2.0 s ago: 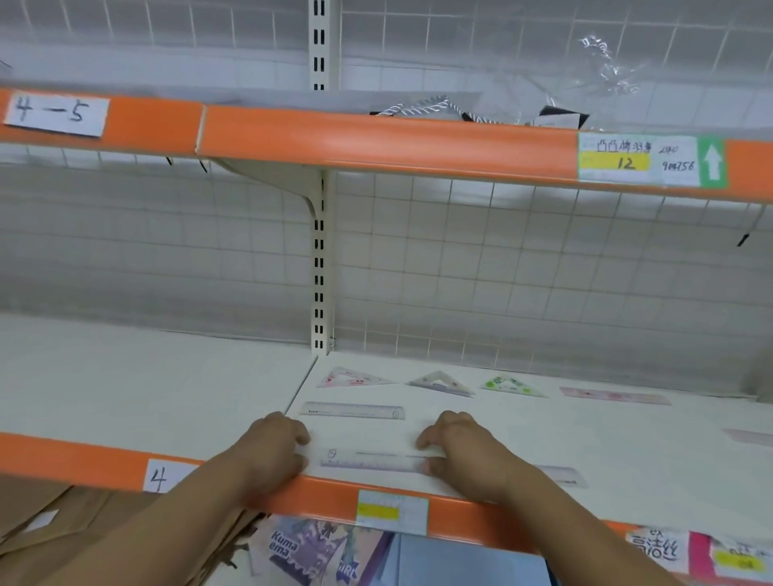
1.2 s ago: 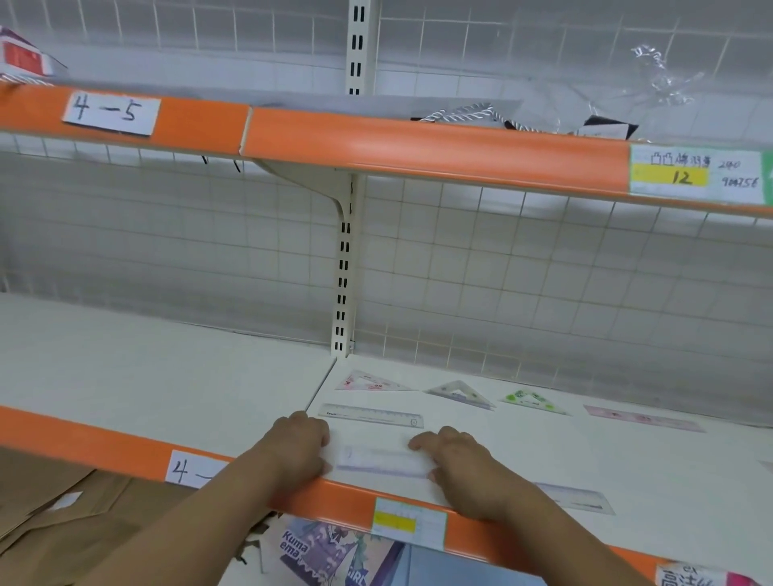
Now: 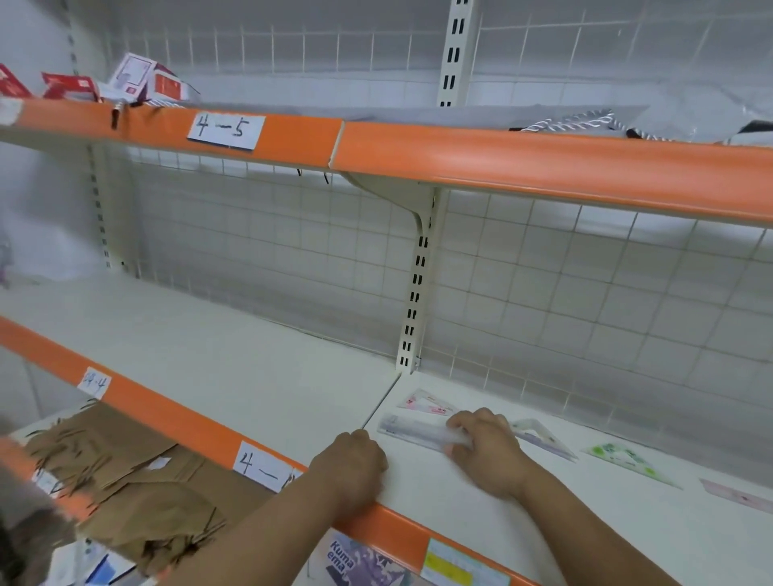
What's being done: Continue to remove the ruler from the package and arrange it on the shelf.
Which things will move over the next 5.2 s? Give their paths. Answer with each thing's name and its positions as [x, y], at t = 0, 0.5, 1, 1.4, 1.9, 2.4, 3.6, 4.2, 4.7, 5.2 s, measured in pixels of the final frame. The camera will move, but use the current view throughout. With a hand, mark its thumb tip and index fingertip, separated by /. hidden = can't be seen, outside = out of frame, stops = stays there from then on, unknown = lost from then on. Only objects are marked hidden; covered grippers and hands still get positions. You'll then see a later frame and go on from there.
clear purple-tinted straight ruler: hidden hidden hidden hidden [595, 563] [578, 538] [431, 409] [407, 430] [409, 432] [424, 435]
left hand: [375, 470]/[384, 451] [366, 467]/[376, 458] [366, 466]/[378, 455] [369, 463]/[378, 451] [370, 471]/[371, 472] [371, 470]/[370, 483] [371, 465]/[376, 460] [369, 468]/[372, 464] [366, 467]/[374, 463] [365, 467]/[379, 462]
right hand: [446, 440]/[444, 420] [442, 443]/[439, 429] [445, 443]/[443, 436] [494, 457]/[489, 439] [599, 566]/[595, 534] [594, 558]/[594, 537] [429, 418]/[443, 408] [410, 435]/[418, 429] [415, 434]/[427, 429] [449, 458]/[459, 453]

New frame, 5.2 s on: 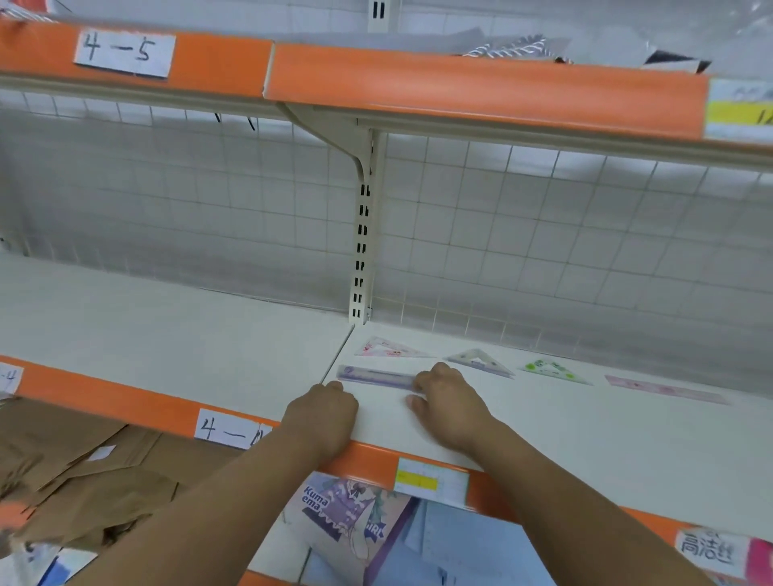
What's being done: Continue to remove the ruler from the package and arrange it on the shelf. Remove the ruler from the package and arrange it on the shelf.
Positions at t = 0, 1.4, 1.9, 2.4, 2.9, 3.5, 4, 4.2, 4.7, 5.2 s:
left hand: [331, 412]/[343, 406] [659, 476]/[642, 479] outside outside outside outside outside outside outside outside
right hand: [408, 391]/[417, 386] outside outside outside outside outside outside outside outside outside

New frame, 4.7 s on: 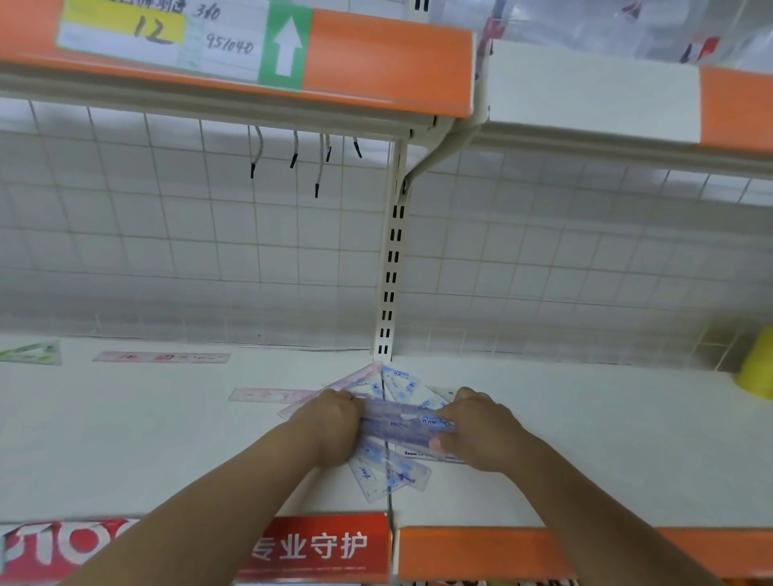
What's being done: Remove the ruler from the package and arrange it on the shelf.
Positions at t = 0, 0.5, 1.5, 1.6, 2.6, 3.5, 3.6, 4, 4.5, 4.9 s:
clear purple-tinted straight ruler: hidden hidden [377, 409] [377, 410] [365, 415] [279, 422] [230, 429] outside outside outside
clear triangle ruler with blue print: hidden hidden hidden hidden [434, 420] [363, 417] [322, 418] [105, 461] outside outside
left hand: [359, 425]/[357, 410] [344, 414]/[342, 398] [334, 410]/[333, 393] [334, 405]/[332, 409] [334, 426]/[326, 413] [253, 435]/[253, 402] [203, 443]/[203, 408] outside outside outside
right hand: [428, 434]/[430, 417] [429, 437]/[432, 417] [462, 422]/[461, 416] [469, 421]/[464, 421] [443, 444]/[462, 438] [368, 425]/[365, 398] [327, 425]/[325, 399] [119, 461]/[135, 420] outside outside

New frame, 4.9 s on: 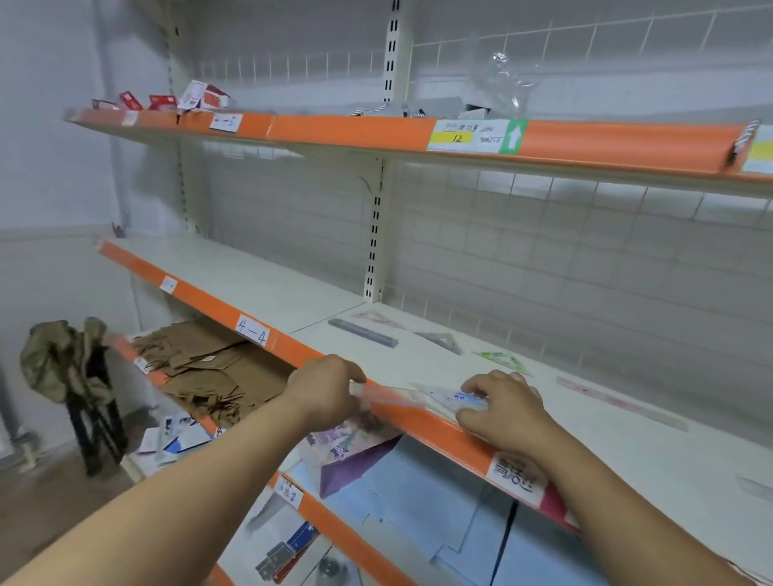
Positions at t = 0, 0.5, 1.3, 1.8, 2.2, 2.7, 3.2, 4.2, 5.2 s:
clear purple-tinted straight ruler: [384, 395] [370, 347] [356, 353] [371, 362] [368, 364] [355, 354] [358, 352] [354, 329] [354, 327]
clear triangle ruler with blue print: [455, 400] [420, 345] [399, 362] [431, 378] [436, 381] [444, 384] stops
left hand: [365, 399]/[365, 374] [353, 347]/[357, 331] [345, 353]/[358, 344] [360, 366]/[366, 359] [339, 356]/[348, 339] [320, 347]/[329, 331] stops
right hand: [458, 404]/[454, 380] [424, 353]/[426, 337] [413, 381]/[428, 370] [447, 397]/[450, 394] [406, 369]/[414, 360] [372, 361]/[383, 354] [376, 362]/[386, 354] [373, 334]/[375, 336] [371, 333]/[370, 332]

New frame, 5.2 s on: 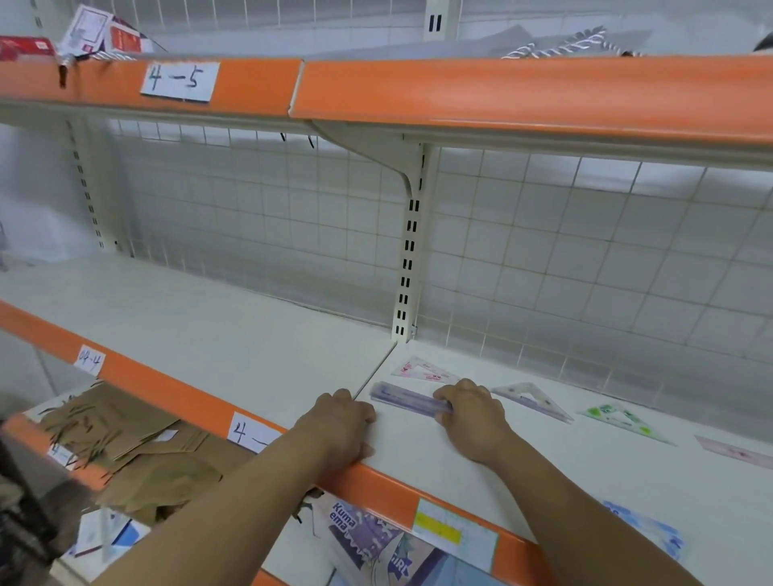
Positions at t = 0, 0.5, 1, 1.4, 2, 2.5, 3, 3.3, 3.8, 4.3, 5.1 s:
clear purple-tinted straight ruler: [412, 400] [429, 403] stops
clear triangle ruler with blue print: [646, 529] [646, 529] [627, 530] [621, 521] [585, 456] [575, 472] [545, 451] [523, 434] [525, 436] [534, 439] [534, 439]
left hand: [372, 446]/[374, 412] [383, 445]/[384, 415] [509, 511]/[488, 452] [511, 515]/[492, 449] [511, 513]/[492, 446] [509, 513]/[492, 445] [510, 512]/[491, 447] [508, 510]/[489, 447] [510, 511]/[493, 448] [514, 474]/[490, 448] [669, 563]/[633, 527]
right hand: [440, 407]/[432, 400] [476, 410]/[475, 387] [586, 495]/[594, 489] [601, 516]/[617, 500] [616, 469]/[646, 434] [622, 477]/[626, 480] [566, 460]/[558, 475] [540, 443]/[540, 465] [542, 454]/[534, 432] [559, 474]/[585, 510] outside

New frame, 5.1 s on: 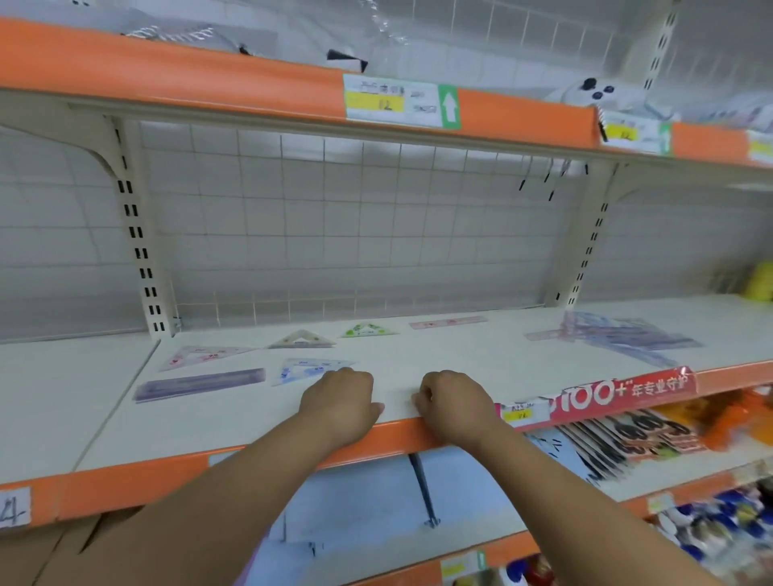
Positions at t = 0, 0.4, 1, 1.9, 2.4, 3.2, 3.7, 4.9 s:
small bunch of clear purple rulers: hidden hidden hidden [612, 329] [637, 333] [636, 334] [641, 333] [627, 335]
left hand: [385, 397]/[369, 390] [492, 392]/[471, 389] [576, 360]/[553, 359] [587, 327]/[574, 329] [626, 342]/[612, 340] [617, 343]/[601, 336] [613, 336]/[602, 331] [601, 343]/[590, 339]
right hand: [423, 387]/[431, 400] [529, 383]/[533, 390] [588, 359]/[596, 370] [641, 322]/[645, 330] [656, 330]/[660, 335] [660, 329]/[661, 327] [662, 330]/[658, 326] [647, 328]/[637, 318]

